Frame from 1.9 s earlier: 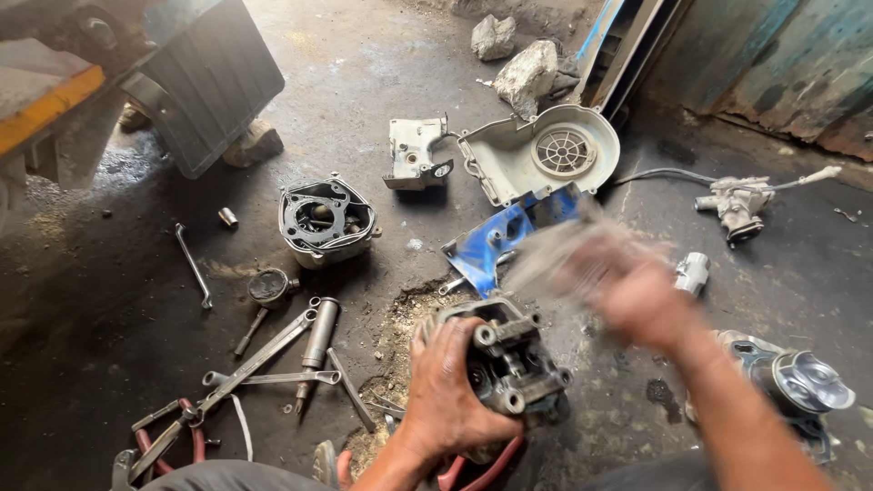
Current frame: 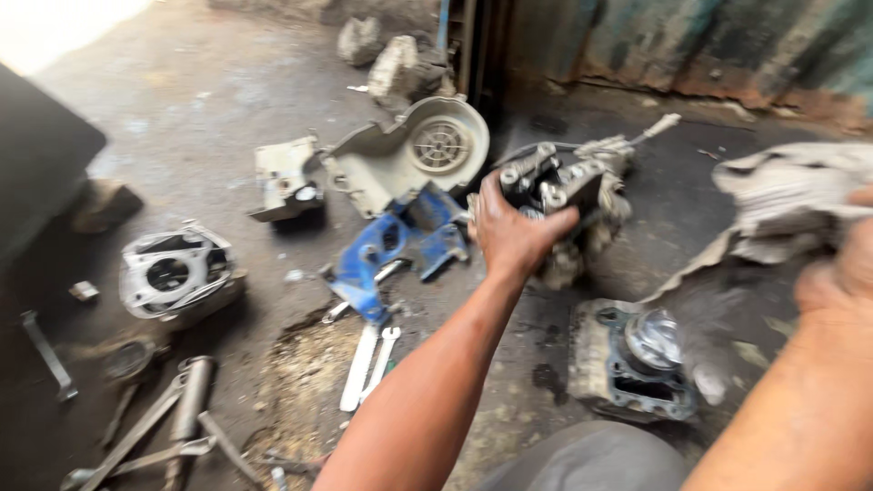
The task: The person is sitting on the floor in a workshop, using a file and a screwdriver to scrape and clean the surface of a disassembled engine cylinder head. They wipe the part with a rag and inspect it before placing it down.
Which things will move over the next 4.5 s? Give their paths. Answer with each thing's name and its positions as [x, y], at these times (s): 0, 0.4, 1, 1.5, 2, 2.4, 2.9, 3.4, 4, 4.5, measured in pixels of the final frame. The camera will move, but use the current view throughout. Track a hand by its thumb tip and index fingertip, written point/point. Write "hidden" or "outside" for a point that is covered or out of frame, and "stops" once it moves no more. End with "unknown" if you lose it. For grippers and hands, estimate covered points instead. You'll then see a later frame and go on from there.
finned cylinder head with rocker posts: [552, 211] [533, 205] [544, 208] stops
grey cloth rag: hidden [663, 216] outside [816, 224] [662, 252] [527, 275] [274, 322] [214, 351] [182, 402] [176, 386]
cylinder block with shiny piston: [634, 360] [634, 360] [662, 376] [656, 376] [408, 357] [319, 374] [202, 398] [202, 398] [257, 390] [251, 381]
left hand: [568, 216]/[501, 175] [571, 222]/[505, 173] [654, 425]/[641, 306] [674, 397]/[654, 322] [420, 372]/[383, 316] [335, 378]/[284, 347] [224, 307]/[312, 280] [250, 349]/[245, 309] [274, 440]/[227, 349] [289, 432]/[234, 342]

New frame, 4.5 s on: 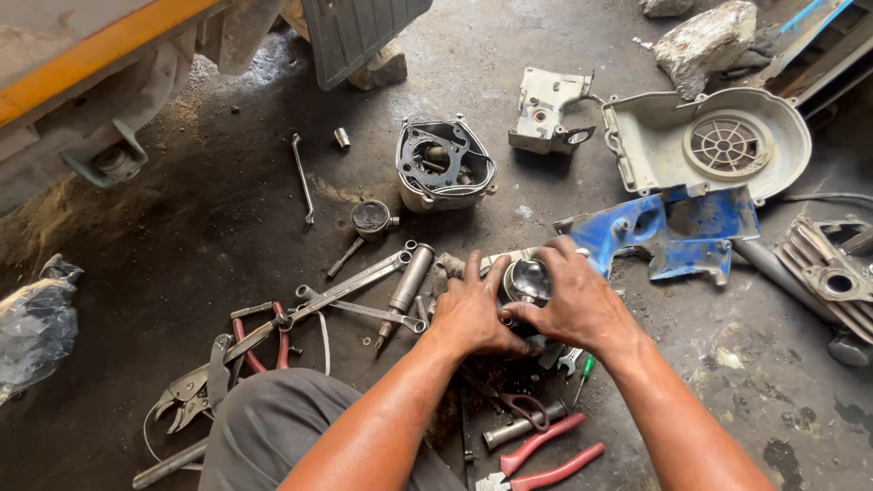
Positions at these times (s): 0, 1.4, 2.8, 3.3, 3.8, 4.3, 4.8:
right hand: [510, 306]/[536, 253] [512, 300]/[537, 262] [505, 278]/[526, 256] [519, 299]/[552, 264] [515, 288]/[551, 265] [516, 292]/[553, 275] [594, 356]/[605, 351]

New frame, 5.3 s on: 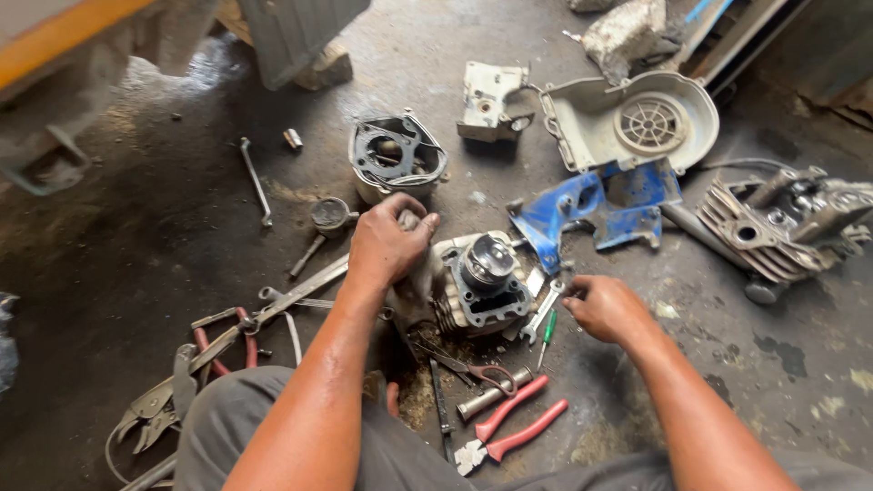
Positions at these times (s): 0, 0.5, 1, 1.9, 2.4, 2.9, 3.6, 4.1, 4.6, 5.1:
grey cloth rag: [412, 280] [412, 317] [418, 320] [434, 304] [415, 319] [423, 318] [415, 313] [553, 302] [408, 181] [392, 223]
slim metal file: hidden hidden hidden [408, 331] [408, 331] [408, 331] [408, 331] [408, 331] [408, 331] [412, 363]
left hand: [428, 221]/[419, 214] [470, 285]/[452, 273] [495, 318]/[490, 315] [506, 320]/[503, 314] [441, 262]/[434, 254] [453, 269]/[446, 239] [435, 252]/[437, 230] [541, 280]/[528, 248] [408, 210]/[388, 167] [423, 226]/[387, 179]
right hand: [570, 304]/[570, 294] [562, 329]/[548, 301] [533, 329]/[524, 303] [533, 307]/[528, 290] [558, 310]/[549, 294] [522, 283]/[521, 308] [538, 375]/[525, 365] [517, 284]/[536, 249] [474, 344]/[471, 328] [426, 370]/[447, 363]

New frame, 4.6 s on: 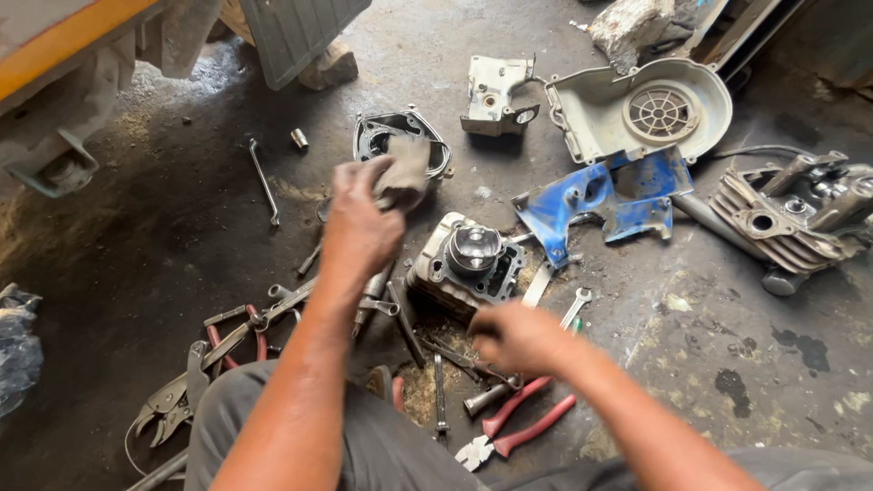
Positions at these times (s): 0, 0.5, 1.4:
grey cloth rag: [402, 173] [389, 216] hidden
slim metal file: [405, 325] [411, 355] [511, 247]
left hand: [403, 202]/[382, 160] [419, 218]/[383, 172] [477, 283]/[451, 210]
right hand: [474, 336]/[472, 320] [427, 363]/[450, 355] [531, 244]/[530, 238]

